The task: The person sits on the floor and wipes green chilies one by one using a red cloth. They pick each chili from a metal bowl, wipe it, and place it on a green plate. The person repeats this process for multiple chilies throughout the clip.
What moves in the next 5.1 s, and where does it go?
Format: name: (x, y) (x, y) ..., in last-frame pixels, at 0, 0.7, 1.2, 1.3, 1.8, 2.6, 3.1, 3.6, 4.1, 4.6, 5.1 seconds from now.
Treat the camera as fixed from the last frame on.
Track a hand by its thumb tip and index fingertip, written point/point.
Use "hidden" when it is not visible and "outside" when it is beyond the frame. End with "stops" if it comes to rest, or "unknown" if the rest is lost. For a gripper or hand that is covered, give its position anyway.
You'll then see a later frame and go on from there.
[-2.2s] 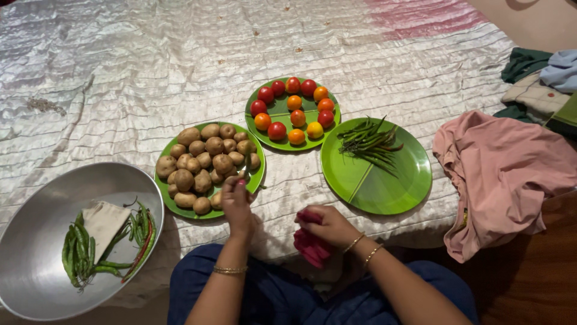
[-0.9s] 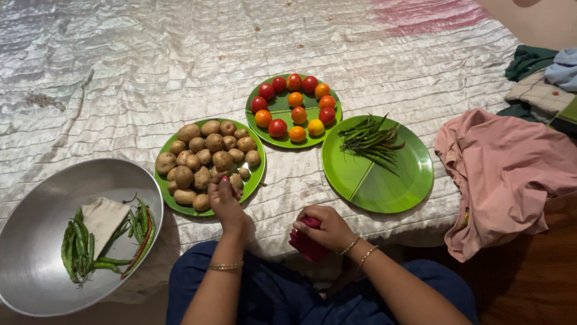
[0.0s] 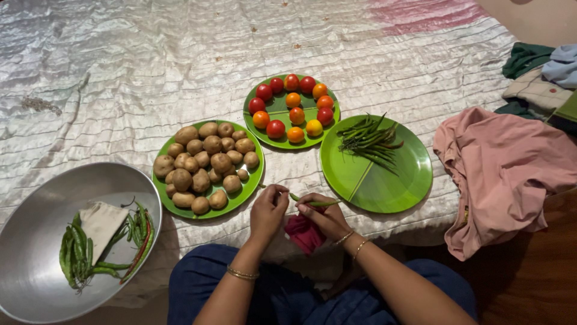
red cloth: (304, 233) (302, 237) (306, 233) (306, 229) (306, 224) (306, 222) (303, 230) (314, 224) (315, 228) (342, 216) (331, 217)
green chili: (314, 202) (322, 204) (327, 204) (324, 203) (256, 183) (322, 181) (322, 190) (338, 187) (336, 189) (378, 185) (349, 181)
left hand: (286, 195)/(285, 194) (262, 184)/(265, 183) (296, 209)/(292, 206) (289, 203)/(286, 201) (232, 181)/(231, 180) (285, 210)/(280, 201) outside (523, 253)/(523, 229) (449, 240)/(450, 215) (323, 186)/(320, 173) (319, 197)/(321, 197)
right hand: (302, 209)/(300, 207) (294, 214)/(295, 214) (299, 204)/(300, 205) (300, 201)/(302, 202) (305, 199)/(307, 199) (305, 195)/(303, 194) (302, 201)/(300, 200) (317, 196)/(314, 196) (315, 200)/(314, 200) (350, 190)/(348, 186) (331, 194)/(332, 189)

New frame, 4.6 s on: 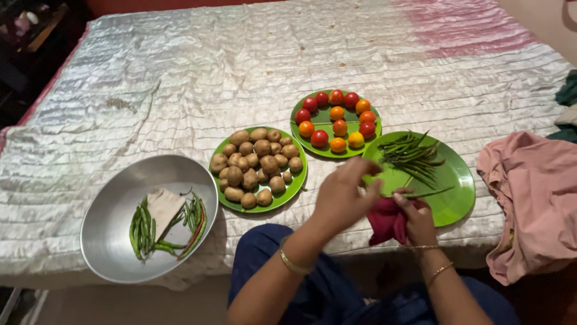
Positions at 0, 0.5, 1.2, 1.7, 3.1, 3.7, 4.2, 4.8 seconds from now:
red cloth: (388, 221) (375, 222) (374, 200) (367, 204) (368, 213) (360, 217) (368, 204) (361, 215)
green chili: (427, 193) (396, 188) (358, 185) (371, 191) (321, 146) (391, 205) (387, 200) (383, 193)
left hand: (380, 182)/(377, 170) (365, 200)/(367, 201) (354, 185)/(355, 186) (351, 184)/(352, 184) (307, 157)/(307, 160) (357, 196)/(356, 200) (307, 162)/(311, 160) (356, 191)/(354, 190)
right hand: (397, 196)/(395, 193) (376, 199)/(378, 195) (384, 188)/(386, 178) (376, 194)/(379, 191) (373, 194)/(372, 191) (359, 197)/(357, 190) (380, 187)/(378, 184) (366, 195)/(365, 190)

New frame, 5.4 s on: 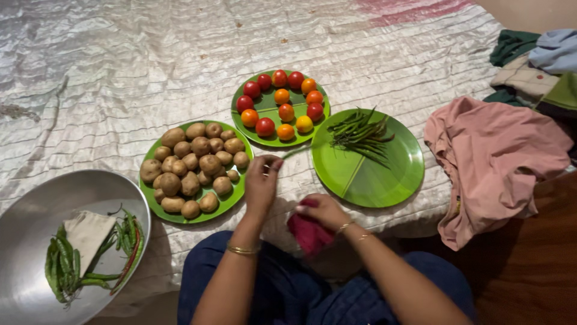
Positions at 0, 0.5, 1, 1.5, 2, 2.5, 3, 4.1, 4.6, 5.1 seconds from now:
red cloth: (309, 232) (312, 243) (315, 245) (307, 232) (313, 235) (309, 235) (308, 229) (322, 223) (316, 221) (319, 233)
green chili: (294, 152) (356, 131) (368, 130) hidden hidden hidden hidden hidden hidden hidden
left hand: (280, 160)/(277, 160) (349, 137)/(341, 139) (359, 129)/(344, 127) (173, 222)/(162, 214) (90, 269)/(77, 265) (131, 247)/(126, 244) (120, 249)/(119, 250) (296, 219)/(294, 215) (315, 196)/(313, 192) (310, 194)/(308, 188)
right hand: (299, 209)/(300, 206) (295, 207)/(295, 195) (299, 209)/(298, 199) (294, 209)/(296, 208) (303, 208)/(303, 203) (299, 209)/(301, 205) (302, 204)/(305, 202) (333, 194)/(326, 195) (326, 196)/(319, 188) (316, 202)/(310, 206)

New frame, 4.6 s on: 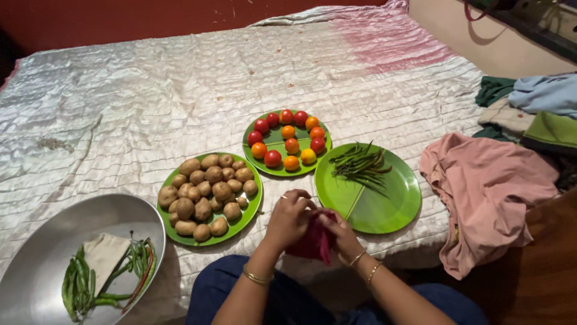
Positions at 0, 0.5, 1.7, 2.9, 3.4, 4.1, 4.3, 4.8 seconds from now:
red cloth: (315, 240) (318, 251) (327, 206) (316, 203) (309, 202) (314, 212) (315, 210) (319, 213)
green chili: hidden hidden (310, 219) (358, 228) (325, 249) (314, 203) (310, 199) (319, 187)
left hand: (312, 213)/(311, 209) (308, 211)/(306, 206) (300, 201)/(301, 200) (302, 199)/(305, 193) (305, 204)/(317, 199) (309, 207)/(319, 206) (297, 205)/(317, 202) (311, 207)/(318, 199)
right hand: (323, 216)/(317, 209) (314, 221)/(309, 226) (346, 196)/(340, 188) (370, 192)/(356, 204) (323, 223)/(318, 232) (325, 212)/(329, 209) (319, 213)/(326, 213) (321, 213)/(323, 213)

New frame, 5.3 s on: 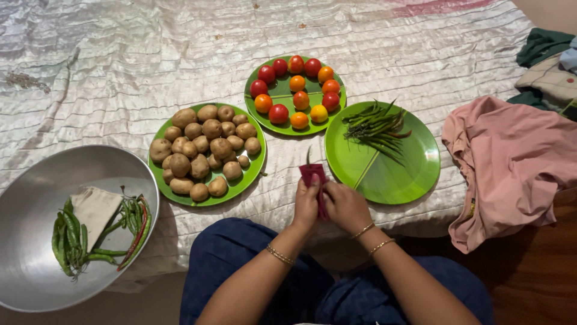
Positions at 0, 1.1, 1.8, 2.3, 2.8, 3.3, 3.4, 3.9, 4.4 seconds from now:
red cloth: (314, 184) (241, 163) (333, 193) (334, 195) (338, 195) (319, 178) (320, 178) (326, 179) (322, 183)
green chili: (309, 162) (305, 226) hidden hidden (357, 175) (389, 151) (380, 153) (330, 165) (313, 158)
left hand: (314, 176)/(319, 177) (207, 144)/(232, 144) (339, 188)/(342, 191) (341, 187)/(345, 190) (341, 188)/(344, 190) (313, 165)/(326, 168) (304, 162)/(327, 164) (313, 170)/(333, 164) (321, 175)/(328, 171)
right hand: (324, 196)/(327, 192) (335, 227)/(327, 219) (346, 194)/(348, 186) (351, 187)/(351, 180) (366, 171)/(368, 169) (404, 151)/(408, 151) (378, 161)/(384, 161) (332, 188)/(335, 180) (335, 194)/(336, 184)

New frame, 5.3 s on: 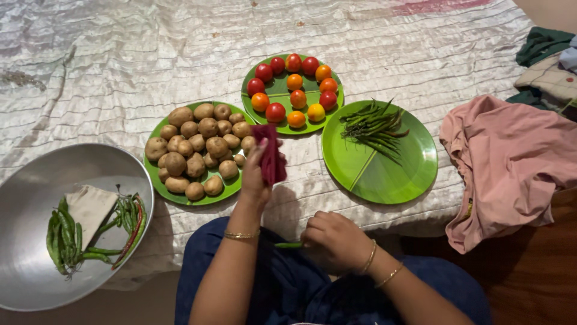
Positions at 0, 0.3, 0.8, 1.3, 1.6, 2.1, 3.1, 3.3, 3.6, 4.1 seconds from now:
red cloth: (270, 154) (310, 180) (337, 202) (339, 208) (334, 200) (285, 205) (288, 209) (289, 207) (284, 204) (275, 200)
green chili: (289, 246) (310, 213) hidden hidden hidden hidden (281, 188) (276, 179) (268, 181) (294, 215)
left hand: (264, 141)/(273, 138) (299, 157)/(322, 170) (350, 195)/(356, 193) (351, 198)/(354, 190) (344, 211)/(342, 208) (283, 207)/(288, 204) (276, 189)/(299, 189) (292, 196)/(297, 189) (279, 188)/(287, 187) (278, 184)/(282, 184)
right hand: (311, 252)/(309, 242) (333, 215)/(328, 206) (365, 195)/(365, 184) (367, 202)/(371, 194) (352, 209)/(357, 203) (377, 158)/(377, 152) (301, 213)/(303, 207) (297, 219)/(299, 205) (294, 218)/(294, 211) (310, 212)/(312, 207)

